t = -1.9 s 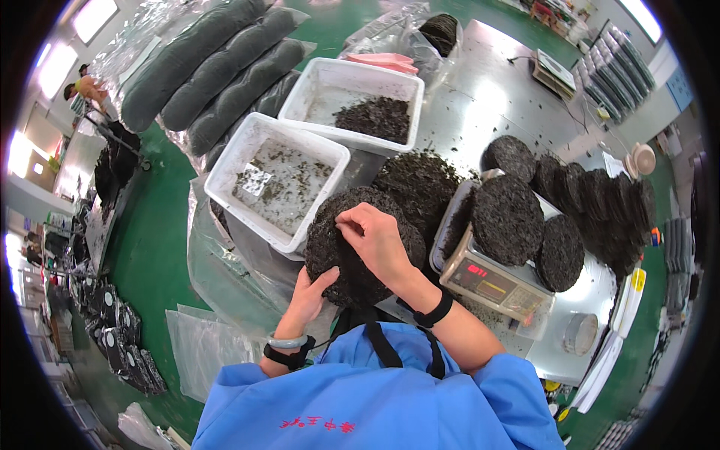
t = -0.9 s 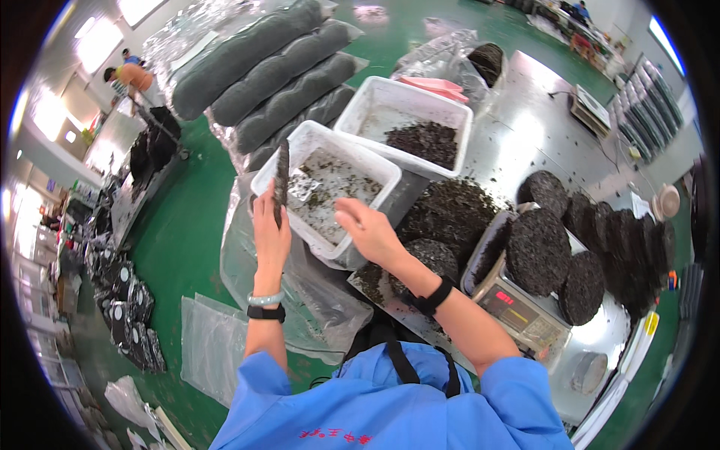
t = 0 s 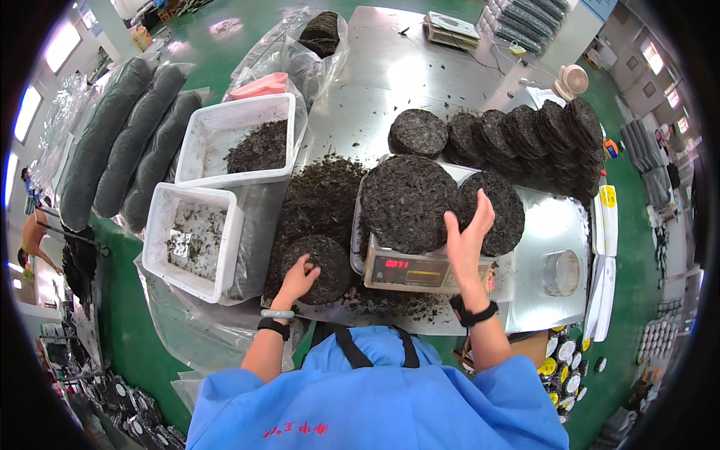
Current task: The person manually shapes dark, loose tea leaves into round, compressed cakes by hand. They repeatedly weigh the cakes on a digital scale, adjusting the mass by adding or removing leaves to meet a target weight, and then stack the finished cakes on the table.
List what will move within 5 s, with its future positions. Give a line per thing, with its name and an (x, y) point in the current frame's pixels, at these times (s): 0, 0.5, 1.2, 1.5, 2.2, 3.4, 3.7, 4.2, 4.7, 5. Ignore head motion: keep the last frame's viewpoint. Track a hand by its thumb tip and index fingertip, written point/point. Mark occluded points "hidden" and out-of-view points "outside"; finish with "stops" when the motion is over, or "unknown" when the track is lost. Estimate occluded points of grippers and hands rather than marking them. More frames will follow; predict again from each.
small clump of dark leaves: hidden hidden hidden hidden hidden hidden (507, 205) (378, 231) (332, 265) (441, 225)
left hand: (316, 269)/(308, 254) (301, 221)/(300, 212) (316, 231)/(292, 207) (334, 228)/(324, 209) (298, 194)/(293, 197) (371, 181)/(374, 190) (423, 183)/(416, 171) (365, 244)/(366, 241) (317, 266)/(323, 269) (300, 225)/(303, 214)
right hand: (451, 217)/(476, 195) (487, 219)/(485, 217) (532, 256)/(530, 250) (534, 262)/(532, 257) (500, 244)/(499, 238) (429, 204)/(433, 194) (497, 207)/(501, 202) (377, 239)/(384, 229) (337, 273)/(341, 264) (434, 239)/(447, 222)

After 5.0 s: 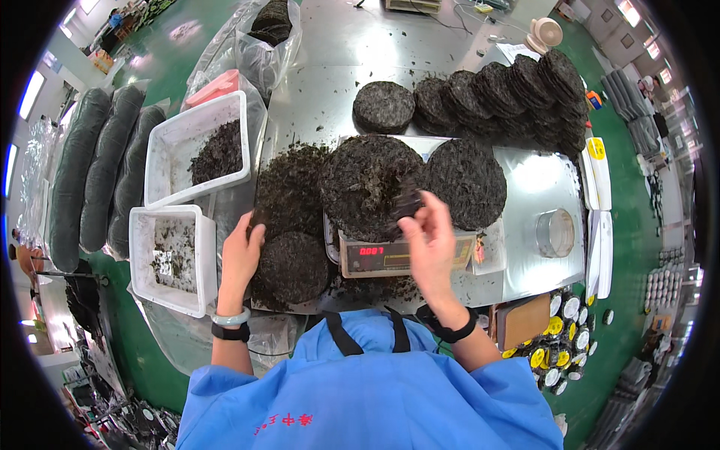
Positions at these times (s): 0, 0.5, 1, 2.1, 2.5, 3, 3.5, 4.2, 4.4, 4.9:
round dark tea cake: (465, 183) (465, 187) (399, 158) (466, 124) (408, 95) (412, 88) stops
round dark tea cake: hidden hidden hidden hidden hidden (294, 278) (286, 258) (303, 223) (385, 185) (392, 191)
left hand: (263, 229)/(264, 217) (363, 194)/(361, 173) (301, 183)/(308, 167) (418, 163)/(396, 138) (265, 251)/(245, 248) (280, 286)/(268, 295) (257, 272)/(261, 264) (268, 291)/(263, 256) (238, 280)/(251, 256) (258, 300)/(254, 262)
right hand: (400, 223)/(413, 202) (483, 202)/(507, 191) (416, 219)/(407, 188) (493, 133)/(484, 133) (423, 96)/(428, 108) (461, 147)/(465, 134) (307, 303)/(302, 265) (324, 281)/(327, 242) (419, 211)/(441, 183) (285, 300)/(288, 255)

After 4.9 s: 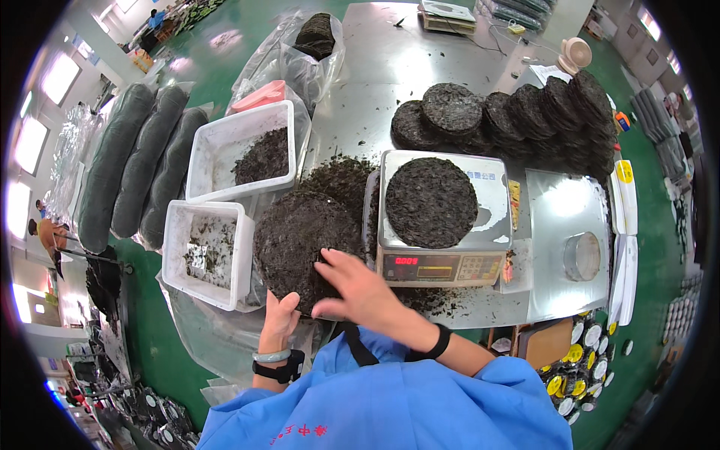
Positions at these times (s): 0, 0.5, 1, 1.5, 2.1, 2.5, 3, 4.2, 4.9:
round dark tea cake: (307, 250) (301, 264) (230, 291) (196, 330) (202, 326) (252, 281) (430, 202) (488, 185) (488, 185)
round dark tea cake: hidden hidden hidden hidden hidden hidden (313, 244) (406, 203) (411, 202)
round dark tea cake: hidden hidden hidden hidden hidden hidden hidden (337, 270) (314, 258)
left hand: (294, 296)/(293, 261) (281, 317)/(278, 280) (231, 343)/(220, 313) (223, 371)/(204, 349) (211, 366)/(200, 346) (245, 318)/(250, 288) (285, 271)/(289, 255) (329, 285)/(301, 284) (304, 307)/(285, 269)
right hand: (321, 297)/(329, 255) (351, 223)/(352, 224) (259, 227)/(259, 228) (188, 286)/(187, 283) (187, 239)/(181, 232) (266, 337)/(256, 279) (465, 210)/(485, 189) (399, 267)/(399, 222) (308, 317)/(307, 275)

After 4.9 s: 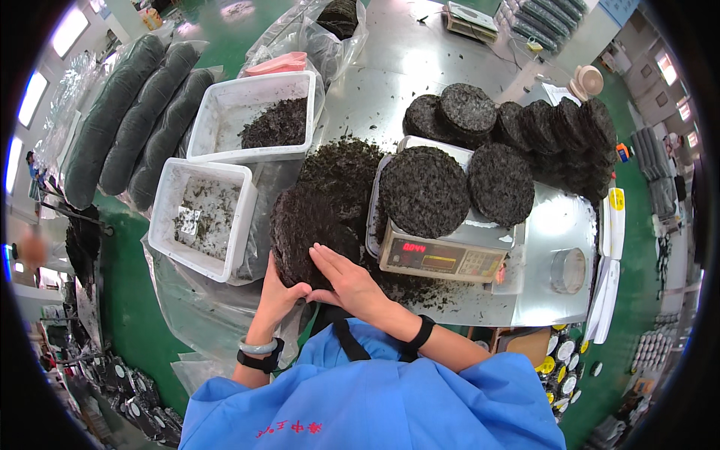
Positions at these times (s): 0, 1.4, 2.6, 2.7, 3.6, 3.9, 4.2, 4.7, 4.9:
round dark tea cake: (314, 236) (402, 190) (358, 192) (361, 194) (258, 238) (251, 259) (253, 260) (131, 201) (173, 212)
round dark tea cake: hidden (278, 227) (219, 225) (221, 227) hidden hidden hidden (119, 207) (142, 202)
left hand: (310, 284)/(288, 243) (252, 256)/(255, 240) (201, 262)/(215, 242) (199, 263)/(212, 244) (239, 281)/(231, 264) (228, 288)/(232, 279) (221, 286)/(223, 278) (134, 232)/(124, 229) (160, 243)/(143, 238)
right hand: (310, 296)/(315, 251) (445, 207)/(437, 195) (366, 235)/(354, 219) (365, 236)/(353, 220) (244, 266)/(241, 260) (222, 255)/(220, 249) (220, 191)/(213, 183) (230, 293)/(219, 282) (290, 289)/(287, 284)

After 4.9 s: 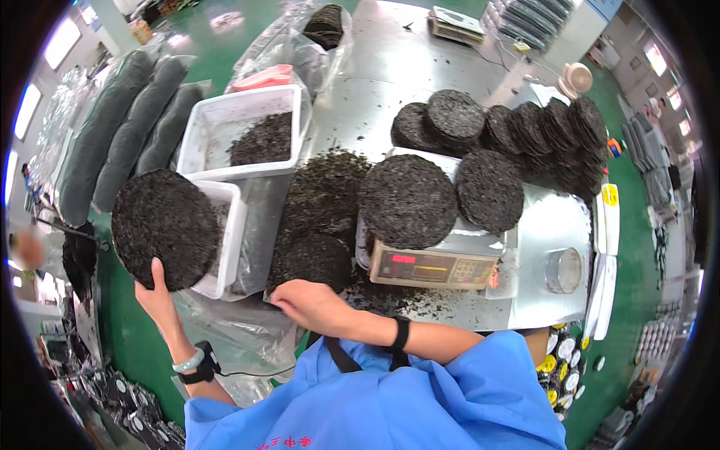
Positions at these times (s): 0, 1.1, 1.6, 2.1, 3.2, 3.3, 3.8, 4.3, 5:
round dark tea cake: (489, 190) (489, 190) (489, 190) (489, 190) (489, 190) (489, 190) (489, 190) (425, 189) (506, 172)
round dark tea cake: (165, 229) (345, 192) (365, 192) (409, 195) (409, 195) (409, 195) (409, 195) hidden hidden
round dark tea cake: (135, 220) (331, 191) (343, 188) hidden hidden hidden hidden hidden hidden
small dark leaf scrap: hidden hidden (442, 197) (462, 226) hidden hidden hidden hidden hidden
left hand: (153, 260)/(137, 255) (336, 215)/(352, 211) (337, 212)/(360, 205) (397, 216)/(360, 177) (263, 296)/(262, 289) (274, 294)/(274, 289) (328, 253)/(313, 224) (351, 187)/(355, 190) (464, 181)/(448, 167)
right hand: (280, 304)/(278, 299) (416, 212)/(418, 209) (448, 190)/(447, 189) (473, 225)/(474, 220) (180, 248)/(169, 240) (183, 228)/(173, 219) (495, 215)/(510, 202) (442, 236)/(431, 212) (536, 172)/(527, 175)

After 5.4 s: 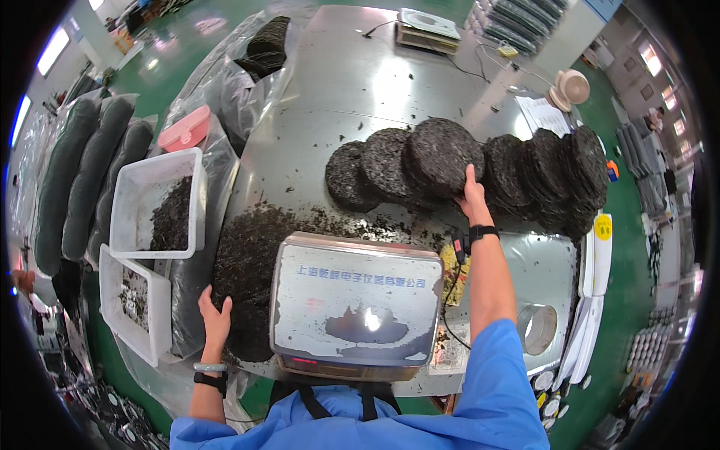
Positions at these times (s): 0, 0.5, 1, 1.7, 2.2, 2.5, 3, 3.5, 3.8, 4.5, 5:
round dark tea cake: (250, 326) (250, 326) (221, 330) (234, 323) (209, 336) (214, 339) (380, 313) (399, 320) stops
round dark tea cake: hidden hidden hidden (171, 339) (188, 332) (199, 327) (220, 318) (236, 327) (248, 337) (277, 321) (277, 321)
left hand: (227, 301)/(207, 287) (250, 337)/(235, 334) (212, 374)/(207, 342) (155, 366)/(166, 341) (185, 381)/(202, 340) (201, 391)/(204, 344) (198, 342)/(194, 320) (219, 356)/(213, 340) (201, 363)/(200, 348) (232, 410)/(227, 399) (180, 388)/(179, 381)
right hand: (469, 163)/(459, 174) (389, 327)/(414, 292) (219, 386)/(225, 348) (261, 355)/(286, 317) (215, 400)/(197, 370) (224, 403)/(208, 375) (422, 351)/(426, 332) (317, 369)/(321, 336) (290, 369)/(293, 347) (239, 372)/(230, 363) (202, 391)/(192, 381)

